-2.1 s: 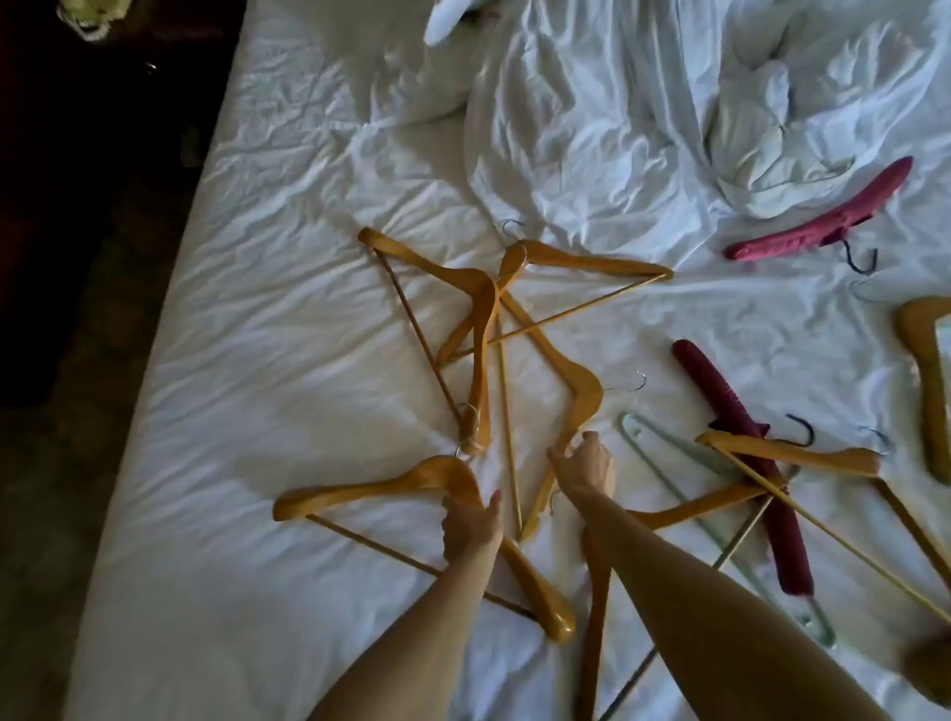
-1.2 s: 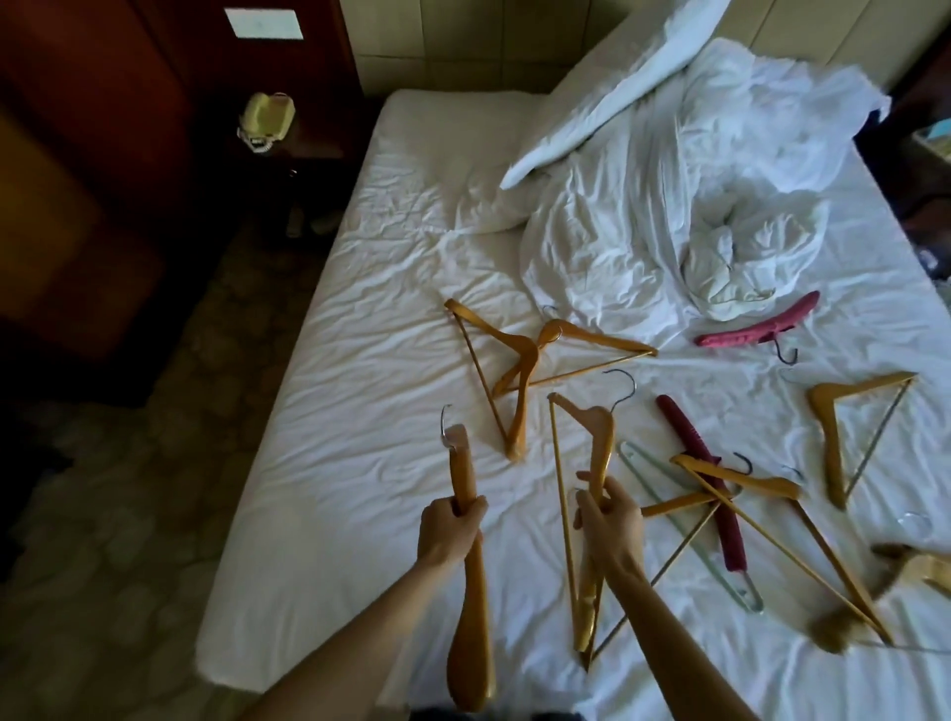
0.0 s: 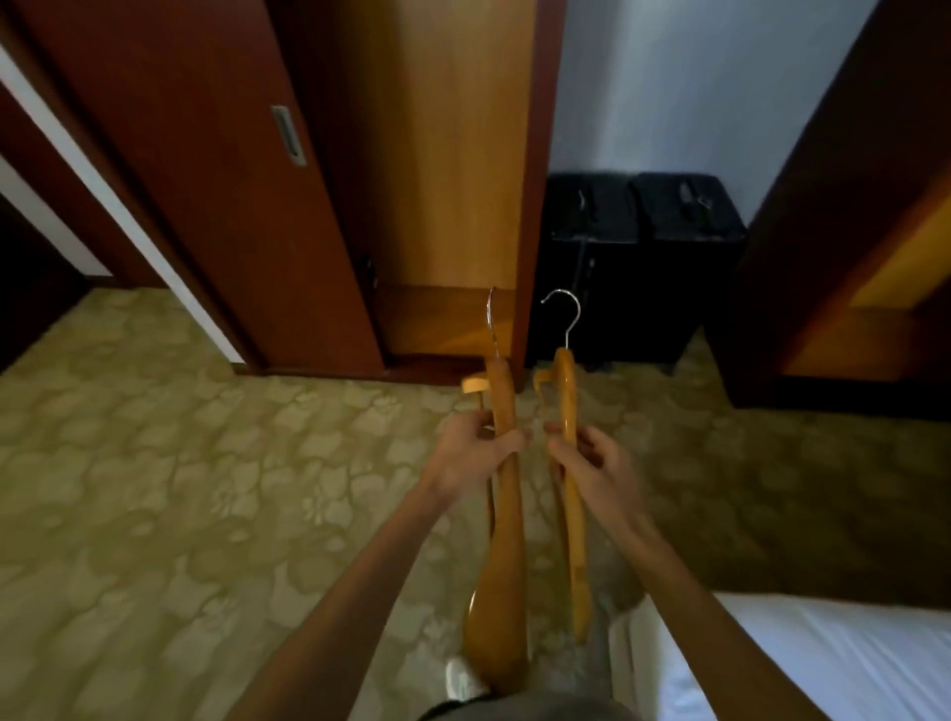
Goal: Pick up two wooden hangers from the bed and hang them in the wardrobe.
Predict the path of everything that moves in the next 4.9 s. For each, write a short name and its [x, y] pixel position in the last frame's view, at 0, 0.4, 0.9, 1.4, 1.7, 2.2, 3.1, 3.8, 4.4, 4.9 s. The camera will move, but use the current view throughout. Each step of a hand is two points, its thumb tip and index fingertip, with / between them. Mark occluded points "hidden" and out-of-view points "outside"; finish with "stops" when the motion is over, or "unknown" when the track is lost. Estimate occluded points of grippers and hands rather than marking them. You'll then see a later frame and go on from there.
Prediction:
wide-shouldered wooden hanger: [505, 476] [460, 309] [461, 119] outside outside outside outside hidden hidden hidden
slim light wooden hanger: [569, 453] [508, 296] [492, 121] outside outside outside outside hidden hidden hidden
left hand: [529, 432]/[517, 443] [479, 271]/[479, 280] [474, 96]/[473, 104] outside outside outside outside [476, 232]/[472, 235] [421, 360]/[413, 358] [408, 460]/[399, 455]
right hand: [553, 441]/[547, 429] [490, 282]/[488, 273] [478, 108]/[475, 103] outside outside outside outside [487, 241]/[481, 241] [367, 403]/[361, 398] [307, 522]/[308, 515]

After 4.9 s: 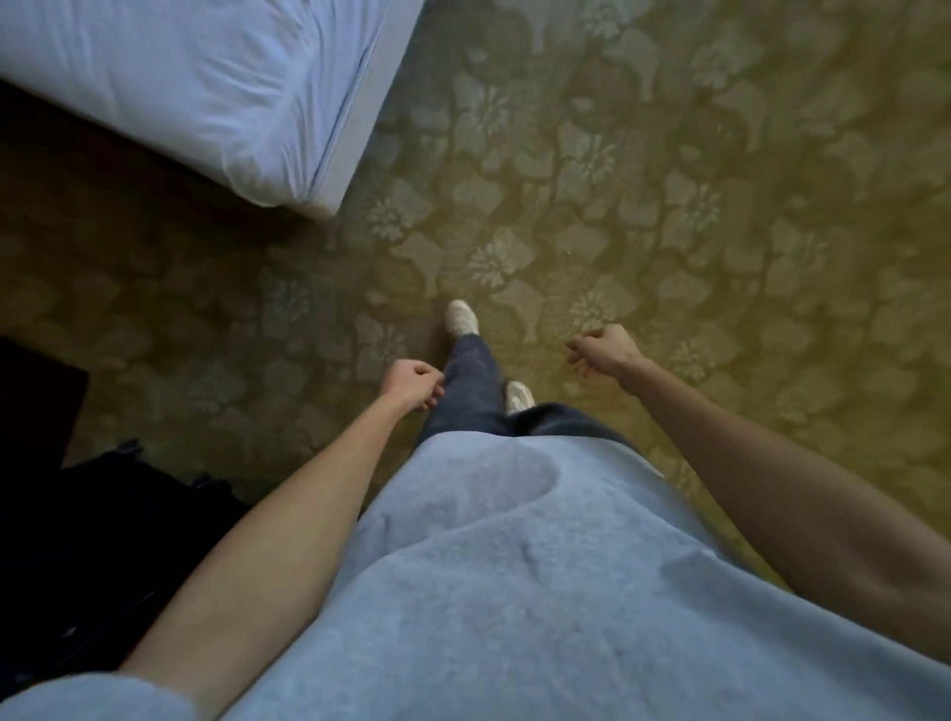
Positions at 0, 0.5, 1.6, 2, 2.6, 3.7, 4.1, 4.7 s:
left hand: [434, 378]/[442, 387] [423, 194]/[430, 198] outside outside outside outside outside outside
right hand: [574, 343]/[572, 353] [612, 67]/[606, 83] outside outside outside outside outside outside

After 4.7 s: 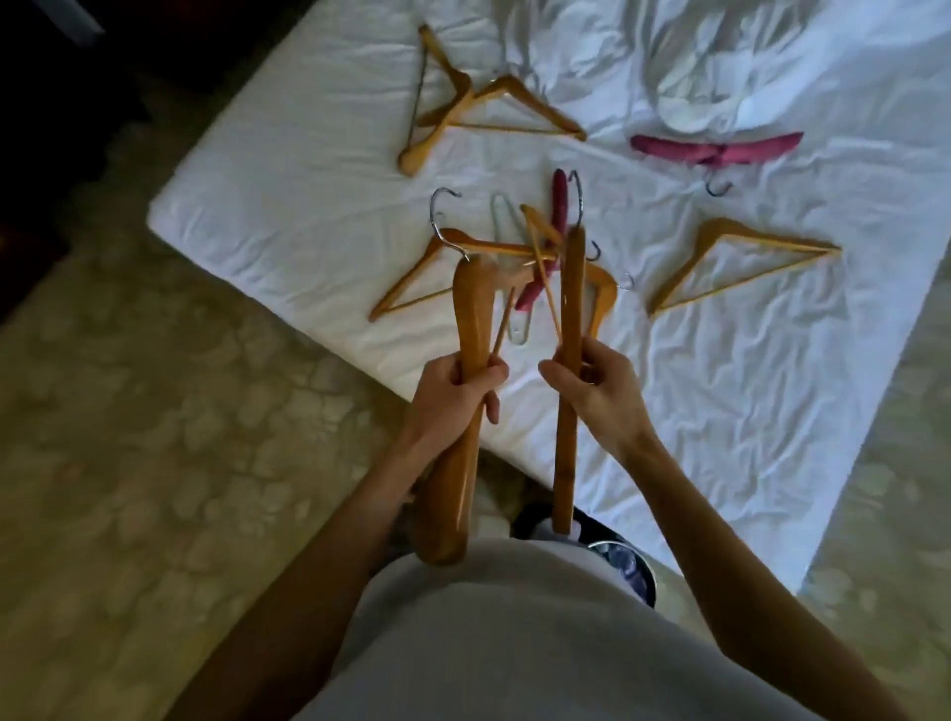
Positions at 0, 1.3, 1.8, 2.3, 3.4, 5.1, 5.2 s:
wide wooden hanger with worn end: [468, 379] outside outside outside outside hidden outside
slim darker wooden hanger: [571, 349] outside outside outside outside hidden outside
left hand: [500, 361]/[503, 376] outside outside outside outside unknown
right hand: [541, 362]/[554, 372] outside outside outside outside unknown

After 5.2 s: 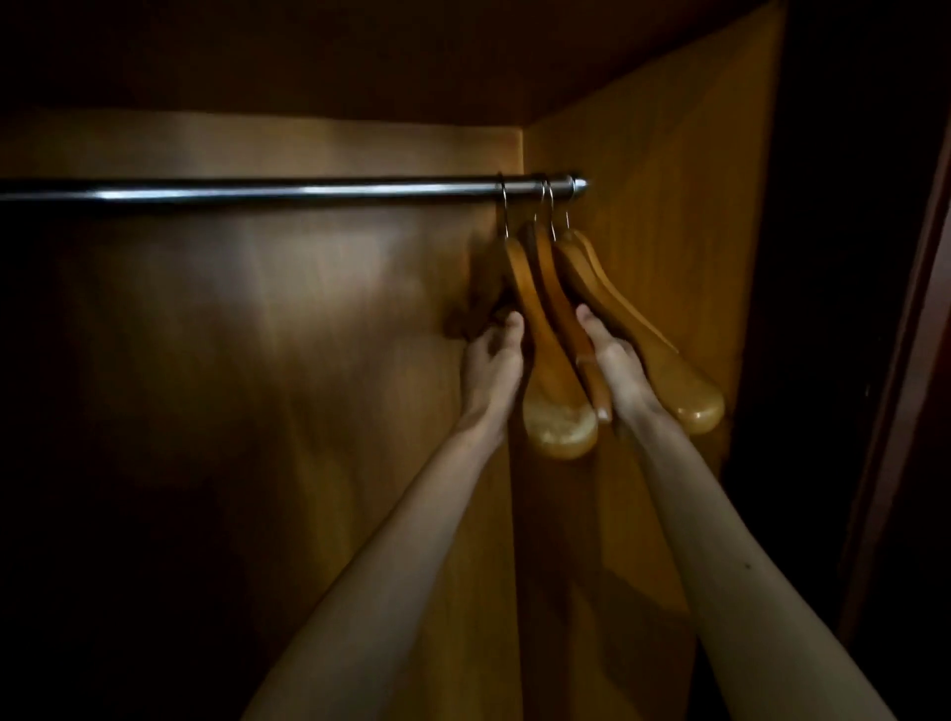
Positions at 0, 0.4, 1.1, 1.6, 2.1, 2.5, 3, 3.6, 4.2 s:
left hand: [520, 315]/[533, 337] [563, 622]/[569, 647] outside unknown
right hand: [582, 312]/[571, 326] [584, 604]/[573, 605] outside unknown

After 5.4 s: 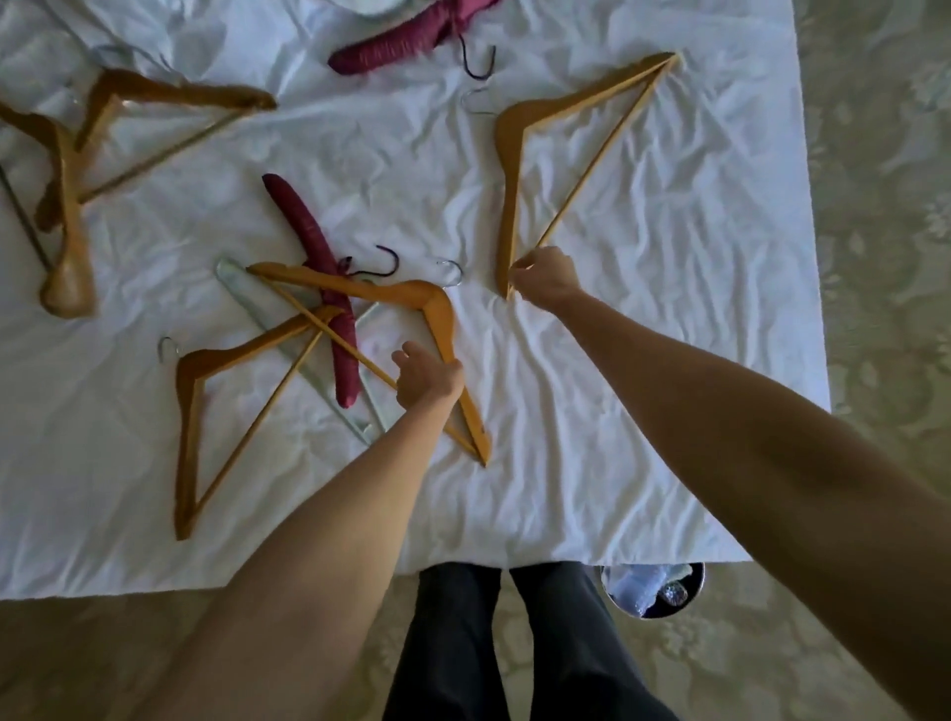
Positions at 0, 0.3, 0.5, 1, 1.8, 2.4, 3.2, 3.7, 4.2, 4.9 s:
slim notched wooden hanger: [425, 305] [429, 303] [420, 300] [371, 416] outside outside outside outside outside hidden
slim notched wooden hanger: [517, 131] [519, 132] [529, 145] [542, 307] outside outside outside outside hidden hidden
left hand: [451, 361]/[416, 355] [456, 338]/[443, 357] [444, 339]/[435, 354] [410, 394]/[405, 443] outside outside outside outside unknown
right hand: [518, 278]/[513, 279] [492, 233]/[521, 216] [520, 240]/[537, 234] [524, 400]/[519, 387] outside outside outside outside unknown

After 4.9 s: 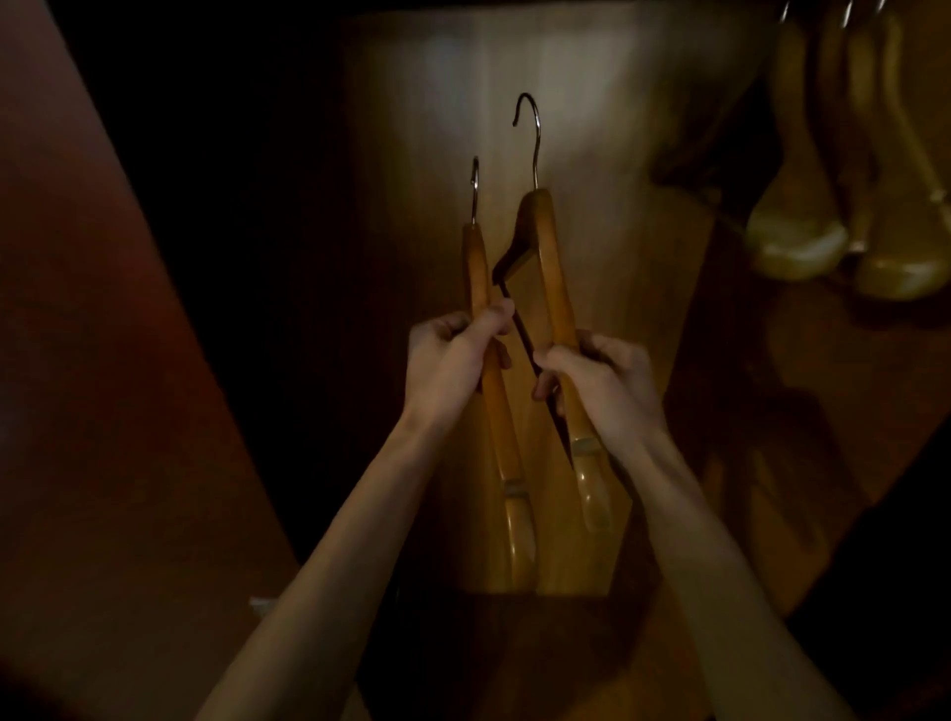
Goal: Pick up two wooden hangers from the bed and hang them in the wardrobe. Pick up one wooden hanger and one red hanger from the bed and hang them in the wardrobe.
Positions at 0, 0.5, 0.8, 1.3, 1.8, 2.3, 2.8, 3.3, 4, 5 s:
slim notched wooden hanger: [490, 372] [570, 182] [630, 131] [703, 144] [737, 146] [720, 160] hidden hidden hidden hidden
slim notched wooden hanger: [559, 320] [630, 141] [693, 107] [751, 136] [766, 127] [752, 158] hidden hidden hidden hidden
left hand: [504, 300]/[512, 336] [589, 91]/[595, 125] [660, 29]/[658, 69] [722, 52]/[726, 86] [747, 64]/[745, 103] [663, 280]/[666, 300] [604, 656]/[601, 664] outside outside unknown
right hand: [536, 348]/[532, 366] [609, 145]/[597, 182] [665, 105]/[651, 139] [720, 131]/[705, 166] [754, 142]/[738, 164] [724, 306]/[680, 330] [616, 652]/[611, 673] outside outside unknown

